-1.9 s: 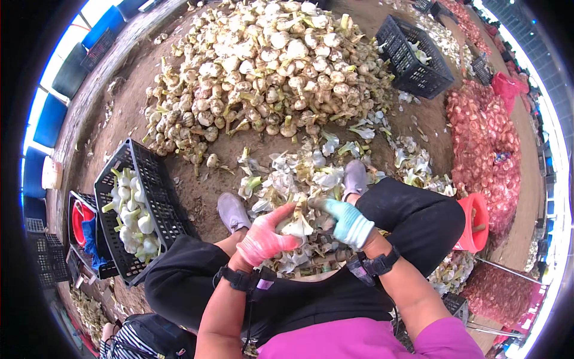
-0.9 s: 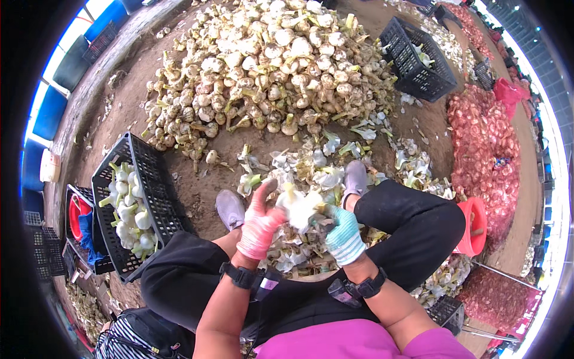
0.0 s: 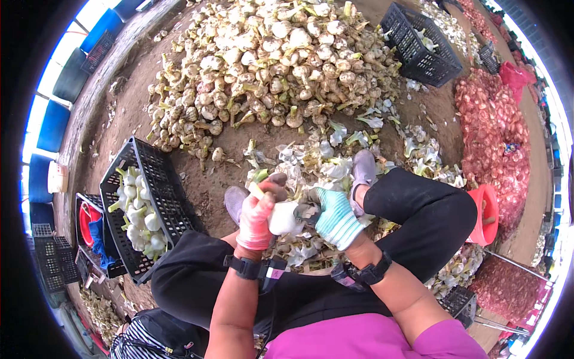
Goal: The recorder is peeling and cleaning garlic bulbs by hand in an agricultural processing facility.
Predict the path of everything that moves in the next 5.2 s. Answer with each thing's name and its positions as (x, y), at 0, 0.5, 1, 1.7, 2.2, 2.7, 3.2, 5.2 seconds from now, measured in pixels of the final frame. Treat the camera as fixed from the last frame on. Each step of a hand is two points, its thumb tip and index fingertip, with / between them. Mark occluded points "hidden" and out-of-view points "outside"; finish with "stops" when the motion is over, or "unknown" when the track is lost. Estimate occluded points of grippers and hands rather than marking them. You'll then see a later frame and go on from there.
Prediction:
garlic bulb with stem: (284, 218) (274, 201) (145, 210) hidden hidden hidden hidden hidden
garlic bulb with stem: hidden hidden hidden (288, 26) (317, 180) (296, 206) (295, 208) (266, 191)
left hand: (269, 194)/(280, 188) (246, 187)/(260, 187) (150, 199)/(152, 179) (295, 47)/(304, 32) (319, 179)/(311, 172) (301, 225)/(298, 190) (280, 206)/(298, 189) (233, 185)/(248, 175)
right hand: (301, 212)/(298, 204) (309, 188)/(301, 192) (310, 202)/(307, 199) (298, 204)/(299, 192) (327, 183)/(326, 178) (324, 206)/(314, 199) (325, 207)/(316, 198) (305, 184)/(299, 183)

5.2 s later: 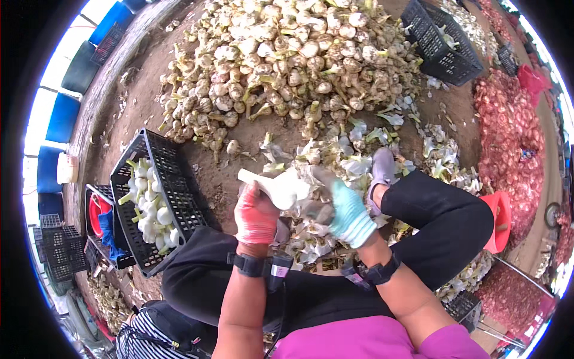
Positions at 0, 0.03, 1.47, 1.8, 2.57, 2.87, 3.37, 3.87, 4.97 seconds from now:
garlic bulb with stem: hidden hidden (309, 155) (323, 172) (315, 207) (313, 199) (305, 197) (307, 211) (299, 213)
left hand: (249, 183)/(265, 173) (251, 184)/(266, 174) (317, 162)/(306, 154) (317, 180)/(320, 159) (318, 220)/(320, 190) (303, 194)/(308, 181) (291, 186)/(300, 179) (299, 209)/(310, 189) (288, 204)/(308, 183)
right hand: (324, 184)/(318, 182) (319, 183)/(312, 181) (342, 196)/(337, 192) (341, 183)/(334, 176) (340, 205)/(331, 196) (340, 200)/(332, 187) (335, 214)/(328, 206) (337, 195)/(323, 190) (317, 205)/(310, 202)

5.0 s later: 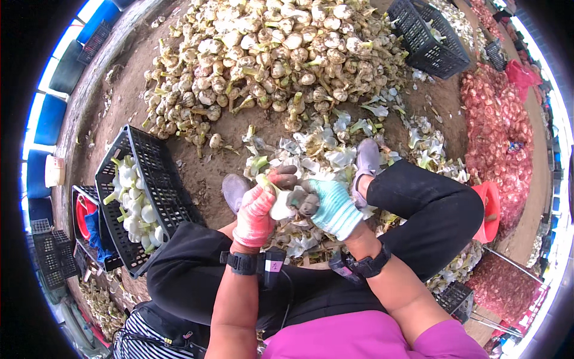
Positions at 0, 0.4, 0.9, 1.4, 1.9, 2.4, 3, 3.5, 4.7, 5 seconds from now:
garlic bulb with stem: (282, 204) (284, 206) (255, 197) hidden hidden hidden hidden hidden hidden hidden
garlic bulb with stem: (293, 124) (293, 124) (293, 124) (293, 124) (311, 142) (310, 194) (304, 207) (297, 191) (276, 196) (255, 197)
left hand: (269, 193)/(290, 173) (276, 193)/(285, 173) (233, 180)/(251, 172) (221, 132)/(227, 124) (310, 137)/(308, 134) (317, 208)/(315, 174) (289, 197)/(312, 178) (276, 179)/(294, 173) (263, 184)/(271, 176) (232, 169)/(250, 176)
right hand: (299, 195)/(293, 192) (309, 204)/(303, 200) (307, 209)/(303, 192) (323, 187)/(314, 174) (336, 173)/(334, 166) (323, 196)/(320, 190) (331, 198)/(325, 193) (332, 194)/(324, 190) (297, 201)/(294, 198) (318, 200)/(315, 176)

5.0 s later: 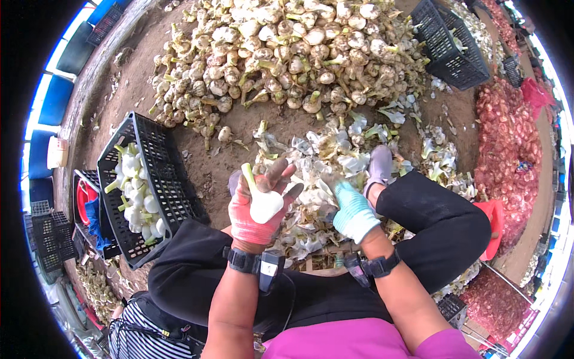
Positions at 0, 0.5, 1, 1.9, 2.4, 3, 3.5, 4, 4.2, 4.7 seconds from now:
garlic bulb with stem: (265, 206) (119, 194) hidden hidden hidden hidden hidden hidden hidden hidden
small garlic bulb with stem: (225, 135) (225, 135) (250, 142) (323, 213) (310, 193) (307, 209) (311, 216) (305, 216) (299, 215) (313, 225)
left hand: (242, 174)/(261, 183) (159, 164)/(165, 150) (256, 148)/(255, 139) (330, 226)/(332, 191) (306, 199)/(305, 182) (303, 207)/(314, 193) (308, 210)/(318, 191) (296, 210)/(303, 198) (292, 202)/(301, 184) (316, 201)/(321, 195)
right hand: (328, 208)/(327, 183) (316, 193)/(307, 188) (333, 178)/(327, 173) (343, 208)/(339, 200) (336, 208)/(336, 207) (350, 203)/(350, 186) (333, 207)/(325, 203) (333, 212)/(335, 208) (340, 210)/(339, 199) (352, 178)/(344, 171)

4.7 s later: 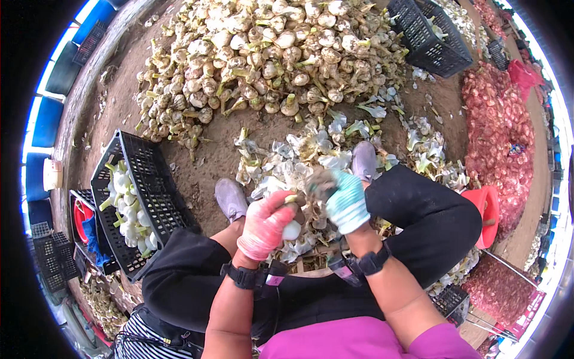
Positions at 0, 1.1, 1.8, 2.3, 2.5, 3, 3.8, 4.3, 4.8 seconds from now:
garlic bulb with thick stem: (290, 107) (317, 155) (302, 207) (285, 197) (286, 191) (285, 216) (244, 195) hidden hidden
left hand: (290, 205)/(296, 198) (318, 159)/(316, 146) (313, 233)/(307, 189) (280, 208)/(282, 184) (265, 194)/(290, 183) (276, 231)/(283, 185) (212, 194)/(227, 176) (281, 120)/(276, 113) (320, 117)/(314, 103)
right hand: (325, 179)/(316, 173) (326, 157)/(328, 152) (316, 205)/(313, 196) (319, 197)/(316, 197) (322, 204)/(319, 200) (332, 186)/(330, 174) (329, 196)/(329, 193) (324, 189)/(316, 184) (339, 179)/(335, 173)

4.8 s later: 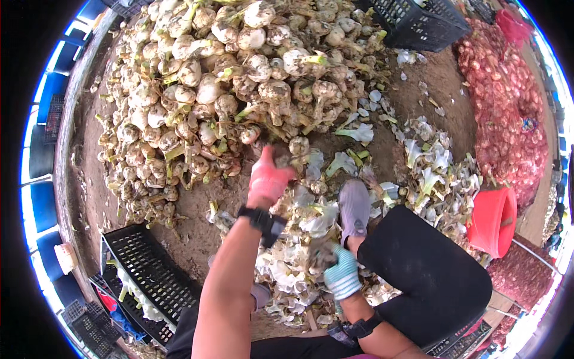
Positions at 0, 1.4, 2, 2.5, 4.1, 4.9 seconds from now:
garlic bulb with stem: (282, 158) (267, 312) (269, 337) (274, 326) (248, 274) (231, 274)
left hand: (288, 172)/(277, 152) (257, 324)/(254, 288) (258, 340)/(261, 320) (267, 334)/(272, 310) (212, 251)/(237, 265) (200, 257)/(220, 268)
right hand: (325, 250)/(319, 243) (304, 315)/(291, 307) (318, 267)/(311, 269) (291, 317)/(282, 309) (290, 262)/(282, 251) (288, 267)/(282, 253)

